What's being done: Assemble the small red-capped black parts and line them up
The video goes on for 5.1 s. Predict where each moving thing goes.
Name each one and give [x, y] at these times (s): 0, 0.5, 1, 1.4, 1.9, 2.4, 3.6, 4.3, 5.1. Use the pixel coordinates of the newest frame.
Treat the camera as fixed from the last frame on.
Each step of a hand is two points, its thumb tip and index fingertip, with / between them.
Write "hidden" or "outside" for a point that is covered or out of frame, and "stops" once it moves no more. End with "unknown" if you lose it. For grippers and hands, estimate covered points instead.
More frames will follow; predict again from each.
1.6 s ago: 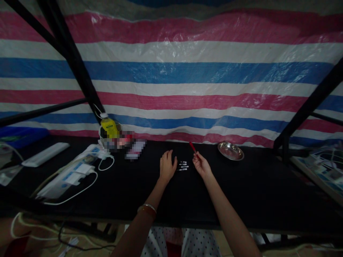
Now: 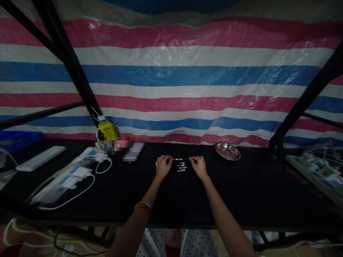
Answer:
left hand: [172, 159]/[172, 159] [172, 160]/[174, 159] [174, 160]/[176, 158] [184, 169]/[179, 157] [181, 166]/[179, 158] [182, 165]/[180, 157] [183, 166]/[182, 158] [176, 158]/[174, 154] [174, 159]/[174, 159]

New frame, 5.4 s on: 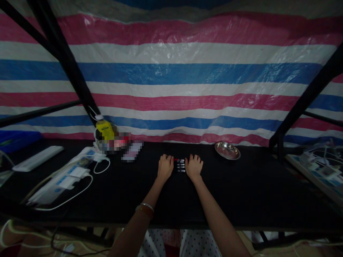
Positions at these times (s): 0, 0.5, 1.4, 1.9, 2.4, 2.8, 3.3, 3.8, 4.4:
left hand: [173, 157]/[173, 158] [172, 157]/[174, 155] [169, 156]/[170, 155] [170, 158]/[171, 154] [178, 163]/[180, 162] [199, 176]/[202, 174] [200, 172]/[202, 171] stops
right hand: [187, 158]/[191, 155] [188, 159]/[191, 155] [188, 159]/[191, 155] [207, 158]/[206, 154] [204, 168]/[201, 163] [203, 168]/[200, 164] [202, 168]/[200, 165] [202, 168]/[201, 167] [203, 165]/[202, 165]

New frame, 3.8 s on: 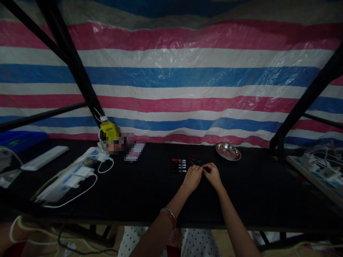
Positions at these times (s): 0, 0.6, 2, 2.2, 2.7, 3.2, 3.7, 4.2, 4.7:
left hand: [201, 172]/[203, 171] [202, 173]/[202, 173] [199, 169]/[200, 164] [199, 170]/[201, 166] [188, 172]/[186, 164] [187, 172]/[188, 171] [185, 170]/[186, 167] [186, 171]/[188, 168] [183, 170]/[186, 167]
right hand: [203, 169]/[202, 167] [204, 166]/[203, 166] [201, 167]/[200, 164] [200, 169]/[199, 165] [202, 165]/[201, 161] [196, 163]/[195, 157] [193, 165]/[194, 156] [191, 164]/[191, 158] [186, 168]/[183, 163]

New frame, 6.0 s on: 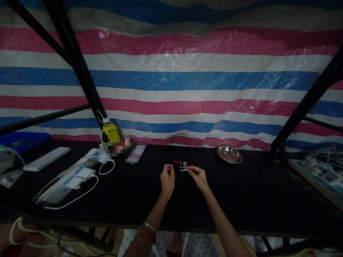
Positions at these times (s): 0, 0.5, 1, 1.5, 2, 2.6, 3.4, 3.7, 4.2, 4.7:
left hand: [173, 166]/[173, 168] [165, 164]/[166, 168] [166, 165]/[167, 167] [165, 164]/[166, 166] [184, 172]/[185, 170] [188, 175]/[189, 172] [186, 175]/[187, 171] [186, 175]/[188, 170] [183, 173]/[185, 169] [184, 173]/[184, 169]
right hand: [187, 169]/[186, 167] [187, 171]/[186, 170] [186, 173]/[185, 172] [186, 173]/[186, 172] [197, 171]/[196, 165] [196, 169]/[193, 168] [188, 171]/[186, 171] [190, 171]/[187, 170] [200, 170]/[197, 167] [197, 167]/[195, 165]

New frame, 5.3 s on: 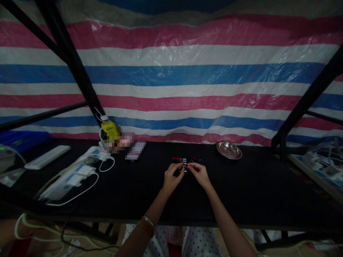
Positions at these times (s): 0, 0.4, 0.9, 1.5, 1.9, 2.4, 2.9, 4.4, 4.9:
left hand: [183, 169]/[184, 164] [180, 166]/[182, 164] [180, 166]/[182, 165] [184, 168]/[185, 167] [173, 165]/[174, 162] [171, 167]/[172, 161] [171, 167]/[173, 161] [182, 167]/[184, 162] [178, 164]/[180, 166]
right hand: [188, 166]/[187, 165] [187, 168]/[185, 166] [187, 168]/[186, 166] [189, 165]/[188, 164] [196, 161]/[196, 160] [193, 162]/[193, 164] [190, 163]/[191, 163] [190, 166]/[191, 160] [193, 162]/[193, 160]

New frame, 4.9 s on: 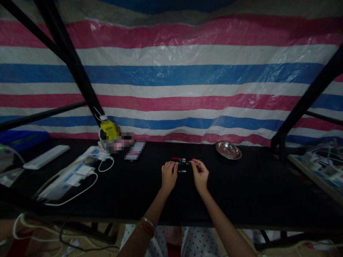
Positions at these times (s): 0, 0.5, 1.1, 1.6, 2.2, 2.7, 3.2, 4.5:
left hand: [177, 164]/[180, 166] [175, 163]/[177, 167] [168, 164]/[169, 166] [168, 165]/[169, 165] [169, 163]/[170, 166] [168, 164]/[169, 167] [169, 166]/[168, 168] [184, 168]/[187, 162]
right hand: [192, 163]/[192, 160] [192, 162]/[192, 160] [186, 165]/[187, 164] [185, 166]/[186, 164] [185, 165]/[185, 163] [185, 166]/[185, 166] [185, 168]/[185, 166] [189, 165]/[188, 165]

